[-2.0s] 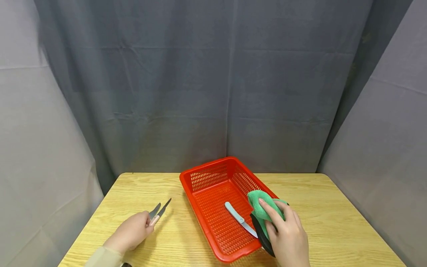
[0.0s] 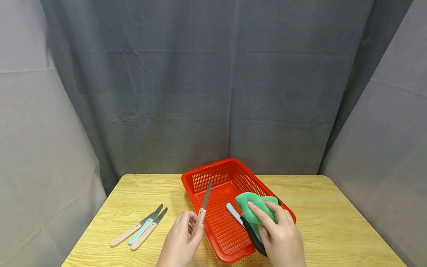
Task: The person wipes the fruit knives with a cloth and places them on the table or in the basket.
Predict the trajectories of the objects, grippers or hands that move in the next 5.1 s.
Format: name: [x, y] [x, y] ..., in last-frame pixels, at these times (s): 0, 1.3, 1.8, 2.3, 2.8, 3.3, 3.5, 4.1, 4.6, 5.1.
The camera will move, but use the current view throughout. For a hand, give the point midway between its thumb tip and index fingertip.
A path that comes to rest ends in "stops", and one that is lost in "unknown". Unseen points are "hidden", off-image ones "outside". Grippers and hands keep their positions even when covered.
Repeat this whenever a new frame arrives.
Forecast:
green cloth with black edge: [252, 208] [233, 209] [242, 205] [250, 203] [242, 207] [230, 213] [232, 213] [244, 207] [252, 203] [232, 214]
pink-handled fruit knife: [203, 208] [212, 214] [217, 211] [218, 211] [215, 208] [210, 215] [210, 216] [217, 212] [216, 210] [211, 214]
right hand: [261, 212] [236, 215] [244, 208] [254, 204] [244, 211] [233, 216] [234, 216] [248, 208] [256, 206] [234, 218]

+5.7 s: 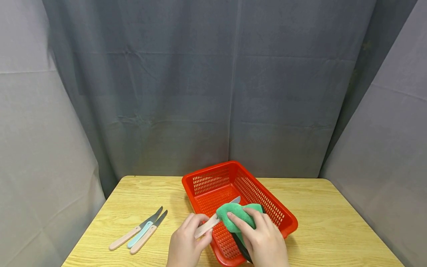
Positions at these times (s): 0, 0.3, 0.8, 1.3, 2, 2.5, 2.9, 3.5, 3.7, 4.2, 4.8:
green cloth with black edge: [236, 215] [244, 210] [263, 206] [272, 209] [255, 207] [242, 212] [246, 209] [260, 204] [256, 207] [243, 214] [243, 214]
pink-handled fruit knife: [214, 220] [219, 218] [217, 211] [214, 211] [215, 212] [216, 218] [219, 217] [221, 216] [220, 216] [218, 218] [219, 220]
right hand: [239, 219] [248, 214] [268, 206] [283, 201] [260, 214] [245, 222] [249, 219] [262, 209] [259, 213] [245, 221] [243, 218]

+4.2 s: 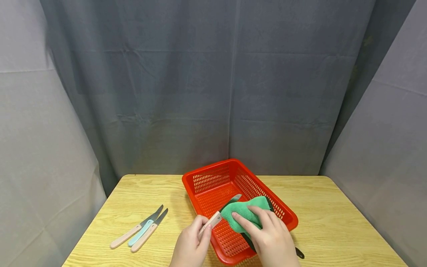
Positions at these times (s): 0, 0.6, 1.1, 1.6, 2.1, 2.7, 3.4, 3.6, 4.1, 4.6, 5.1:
green cloth with black edge: [243, 212] [243, 212] [257, 206] [247, 211] [240, 215] [257, 208] [263, 206] stops
pink-handled fruit knife: [218, 216] [219, 219] [223, 217] [221, 218] [218, 224] [225, 220] [224, 217] [222, 217] [225, 215] [233, 219] [235, 225]
left hand: [218, 224] [220, 226] [221, 227] [221, 225] [222, 226] [223, 228] [222, 225] [220, 223] [220, 216] [228, 217] [232, 220]
right hand: [244, 220] [243, 217] [260, 211] [246, 214] [242, 222] [259, 212] [267, 209] stops

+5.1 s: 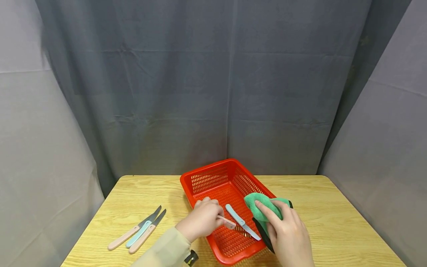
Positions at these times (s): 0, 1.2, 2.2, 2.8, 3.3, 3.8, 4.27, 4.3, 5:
pink-handled fruit knife: [233, 225] [223, 226] stops
pink-handled fruit knife: [149, 230] [149, 230] [149, 230] [152, 227] [151, 227] [152, 226] [152, 217] [152, 216] [176, 200]
left hand: [230, 220] [215, 210] [160, 223] [156, 232] [154, 235] [157, 228] [155, 227] [154, 226] [181, 214]

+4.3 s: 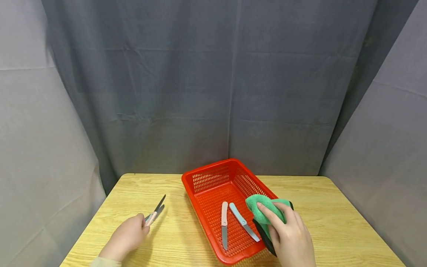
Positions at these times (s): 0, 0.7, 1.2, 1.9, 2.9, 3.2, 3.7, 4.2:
green cloth with black edge: [262, 208] [263, 208] [265, 207] [256, 209] [245, 211] [247, 210] [254, 207] [261, 203]
pink-handled fruit knife: [154, 214] [180, 198] [205, 203] [213, 209] [221, 215] stops
left hand: [156, 225] [182, 213] [202, 216] [209, 220] [216, 224] stops
right hand: [269, 212] [269, 212] [271, 211] [259, 214] [248, 219] [249, 217] [256, 210] [263, 207]

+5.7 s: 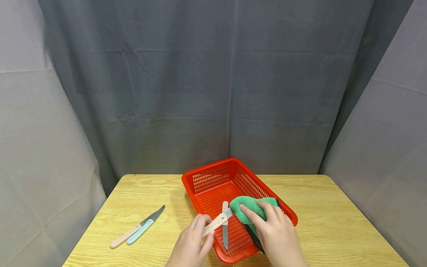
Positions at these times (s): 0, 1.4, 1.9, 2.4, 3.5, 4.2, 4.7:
green cloth with black edge: [250, 209] [245, 213] [255, 206] [264, 204] [271, 204] stops
pink-handled fruit knife: [223, 215] [221, 217] [225, 214] [225, 215] [220, 209] [218, 209] [217, 208]
right hand: [253, 214] [244, 216] [257, 210] [264, 202] [273, 204] stops

